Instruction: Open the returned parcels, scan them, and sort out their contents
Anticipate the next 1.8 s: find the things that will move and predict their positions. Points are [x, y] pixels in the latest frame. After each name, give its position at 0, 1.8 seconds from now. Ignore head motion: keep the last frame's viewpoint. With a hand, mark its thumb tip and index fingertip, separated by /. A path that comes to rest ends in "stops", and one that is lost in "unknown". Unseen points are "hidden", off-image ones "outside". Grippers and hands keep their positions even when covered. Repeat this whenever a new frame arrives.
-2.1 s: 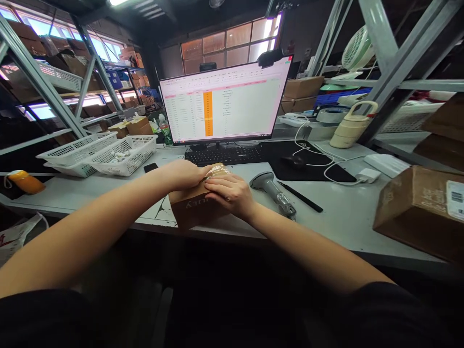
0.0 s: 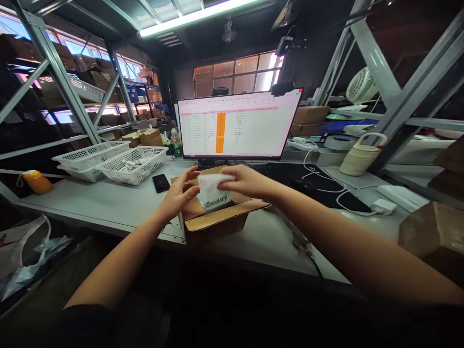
white packet with dark lettering: [215, 191] [34, 255]
left hand: [202, 185]/[200, 170] [141, 189]/[147, 183]
right hand: [217, 189]/[220, 188] [246, 192]/[236, 181]

